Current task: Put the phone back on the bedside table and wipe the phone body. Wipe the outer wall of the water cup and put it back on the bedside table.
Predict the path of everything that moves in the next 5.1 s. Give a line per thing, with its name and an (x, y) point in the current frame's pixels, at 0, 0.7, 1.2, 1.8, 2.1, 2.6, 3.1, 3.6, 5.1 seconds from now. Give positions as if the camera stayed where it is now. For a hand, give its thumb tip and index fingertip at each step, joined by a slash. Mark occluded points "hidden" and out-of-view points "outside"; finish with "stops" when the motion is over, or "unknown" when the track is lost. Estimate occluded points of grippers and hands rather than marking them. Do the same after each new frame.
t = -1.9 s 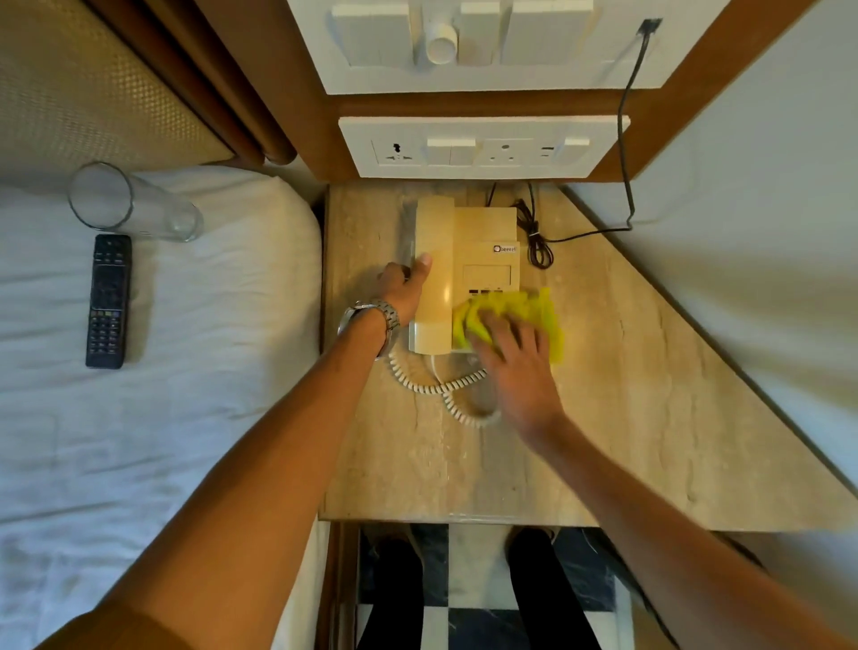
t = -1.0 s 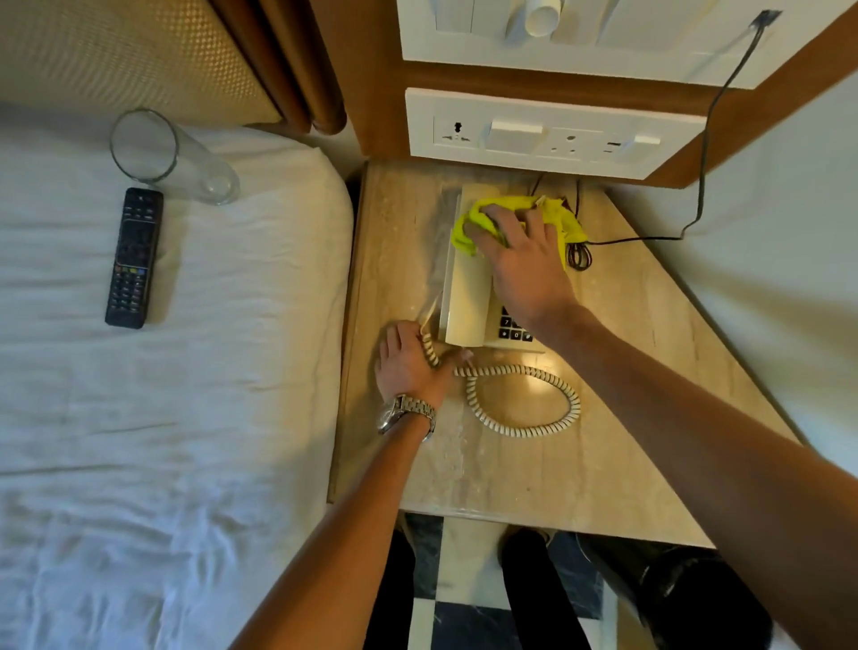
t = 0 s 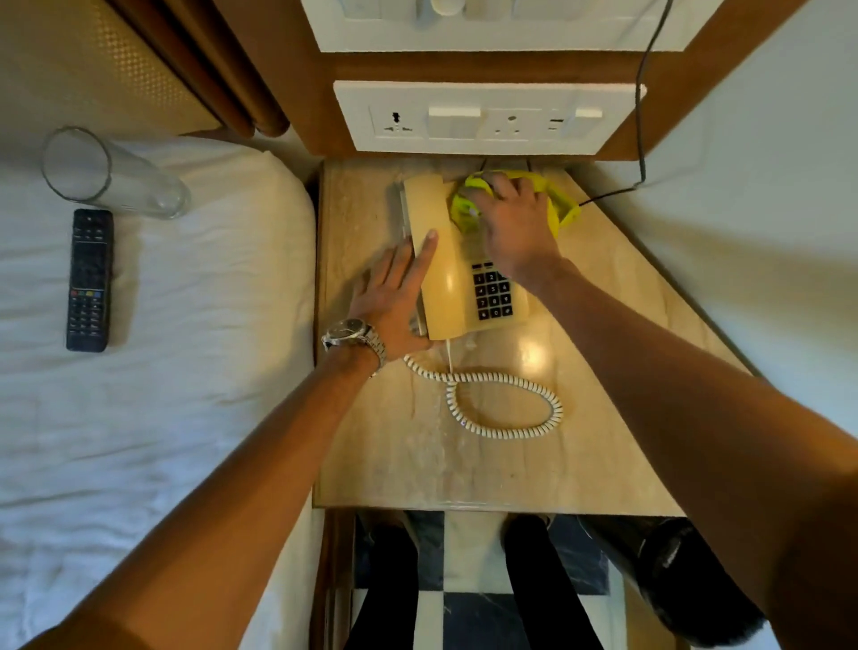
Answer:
beige corded telephone: (465, 257) (476, 241) (475, 240) stops
yellow-green rag: (516, 201) (489, 342) (560, 451) (547, 411) (563, 308) (584, 307) (491, 315) (506, 376) (500, 362)
clear drinking glass: (115, 176) (115, 176) (115, 176) (115, 176) (115, 176) (109, 176) (317, 271) (462, 340) (463, 379)
left hand: (442, 352)/(427, 231) (413, 329)/(442, 211) (419, 315)/(443, 208) (424, 311)/(426, 211) (381, 281)/(351, 233) (166, 180)/(88, 192) (325, 260)/(325, 250) (471, 321)/(477, 324) (436, 318)/(470, 345)
right hand: (496, 222)/(471, 191) (471, 391)/(438, 359) (569, 549)/(526, 507) (530, 458)/(507, 437) (524, 356)/(523, 340) (571, 308)/(584, 292) (496, 293)/(498, 257) (505, 376)/(497, 343) (502, 361)/(501, 333)

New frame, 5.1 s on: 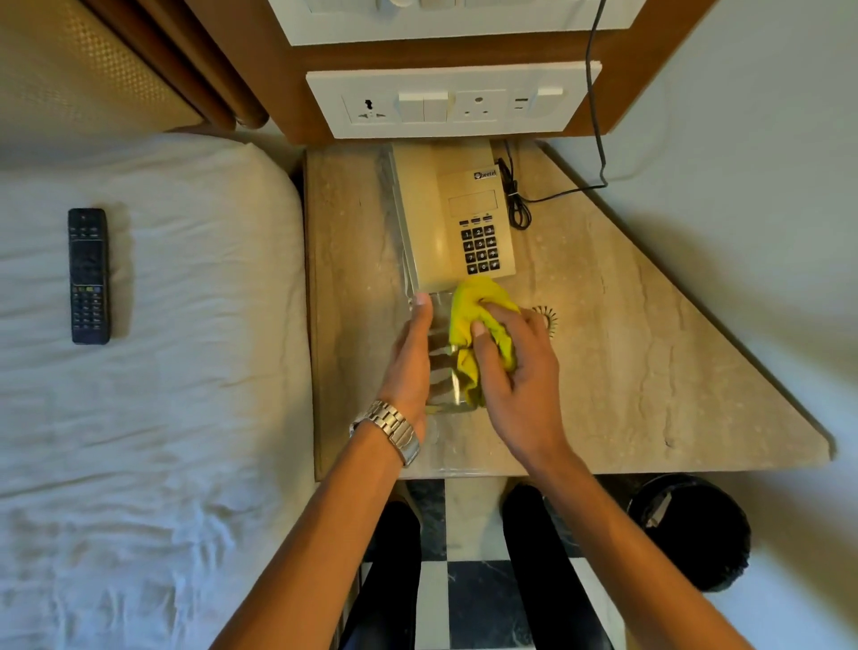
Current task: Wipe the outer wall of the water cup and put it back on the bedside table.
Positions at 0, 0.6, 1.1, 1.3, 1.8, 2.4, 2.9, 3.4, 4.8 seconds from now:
yellow-green rag: (479, 332) (494, 412) (503, 391) (498, 372) (492, 418) (554, 387) (512, 403) (538, 462) (466, 385)
clear drinking glass: (446, 351) (454, 372) (466, 385) (461, 380) (457, 386) (480, 438) (462, 430) (465, 416) (414, 321)
left hand: (417, 295)/(453, 320) (446, 303)/(456, 331) (442, 322)/(473, 353) (423, 323)/(465, 349) (426, 336)/(454, 357) (501, 420)/(509, 396) (484, 474)/(473, 421) (448, 425)/(458, 380) (442, 319)/(396, 317)
right hand: (479, 331)/(478, 305) (493, 401)/(488, 373) (502, 374)/(499, 349) (496, 379)/(491, 355) (491, 422)/(487, 396) (538, 355)/(533, 333) (537, 447)/(492, 401) (533, 420)/(507, 425) (472, 356)/(455, 353)

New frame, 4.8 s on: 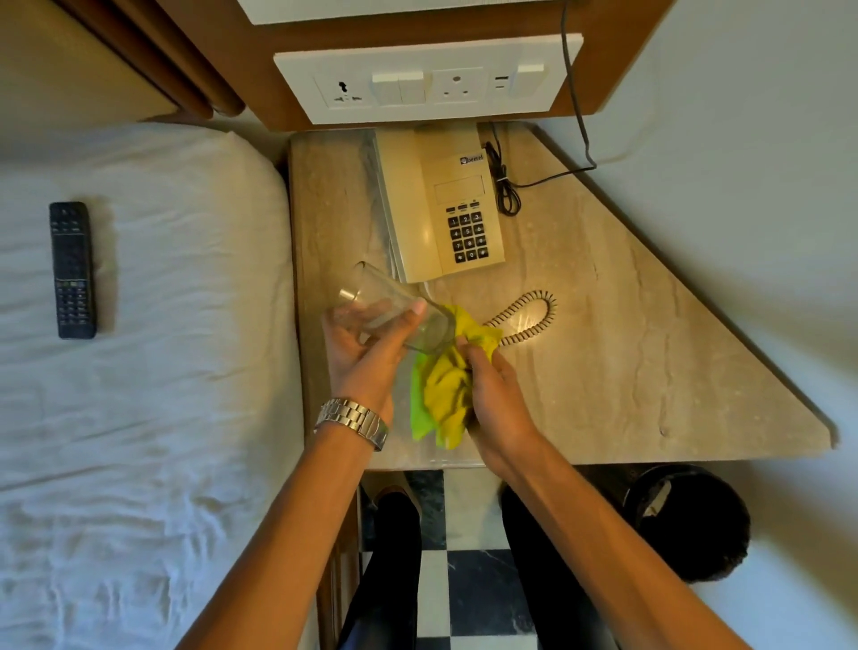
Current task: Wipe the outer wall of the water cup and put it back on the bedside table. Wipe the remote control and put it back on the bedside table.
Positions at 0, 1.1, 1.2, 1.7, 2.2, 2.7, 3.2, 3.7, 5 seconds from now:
yellow-green rag: (450, 375) (488, 300) (476, 313) (465, 314) (444, 323) (439, 336) (446, 305) (453, 380) (465, 396)
clear drinking glass: (395, 311) (321, 166) stops
black remote control: (72, 269) (72, 269) (72, 269) (72, 269) (67, 260) (171, 253) (427, 364) (431, 362) (436, 389)
left hand: (421, 308)/(380, 307) (402, 234)/(386, 246) (411, 235)/(399, 241) (408, 261)/(394, 244) (59, 280)/(11, 271) (198, 283)/(177, 265) (412, 344)/(430, 340) (418, 349)/(456, 351) (426, 348)/(470, 359)
right hand: (456, 345)/(439, 343) (496, 265)/(493, 258) (488, 276)/(489, 264) (479, 278)/(486, 271) (448, 327)/(467, 299) (450, 355)/(449, 312) (453, 335)/(441, 283) (461, 429)/(435, 379) (476, 452)/(438, 407)

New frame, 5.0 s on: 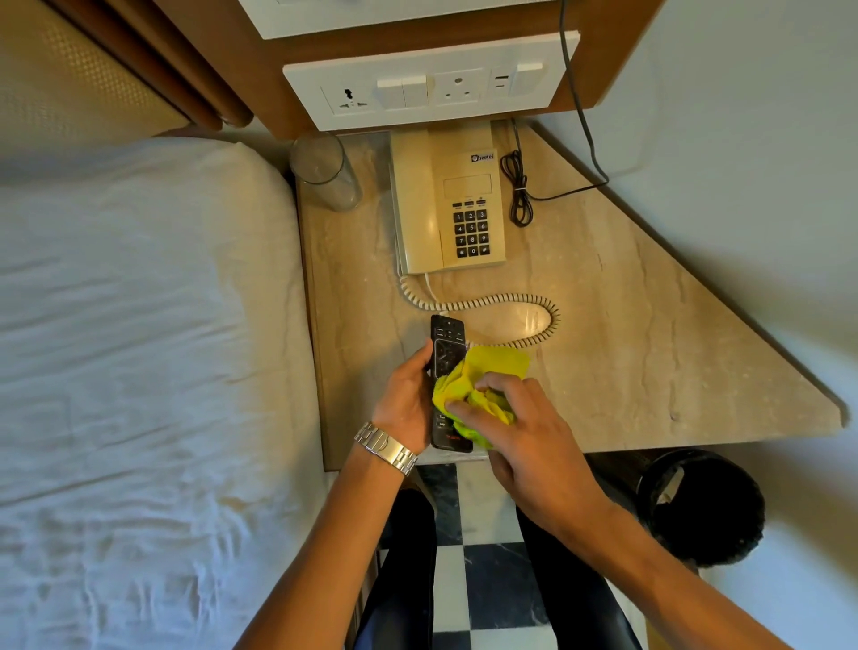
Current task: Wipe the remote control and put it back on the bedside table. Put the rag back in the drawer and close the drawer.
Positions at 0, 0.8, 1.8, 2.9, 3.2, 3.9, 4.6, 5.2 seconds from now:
yellow-green rag: (479, 389) (489, 393) (510, 303) (525, 387) (548, 313) (534, 359) (521, 447) (493, 477)
black remote control: (449, 383) (455, 370) (478, 353) (359, 265) stops
left hand: (438, 343)/(481, 353) (442, 334)/(475, 344) (461, 324)/(480, 320) (374, 252)/(327, 239) (457, 408)/(438, 405) (473, 448)/(465, 445) (488, 549)/(476, 555) (473, 565)/(448, 478)
right hand: (491, 442)/(453, 399) (495, 443)/(462, 402) (509, 355)/(476, 315) (535, 412)/(524, 371) (535, 313)/(521, 285) (527, 376)/(512, 343) (514, 471)/(500, 435) (517, 560)/(498, 492)

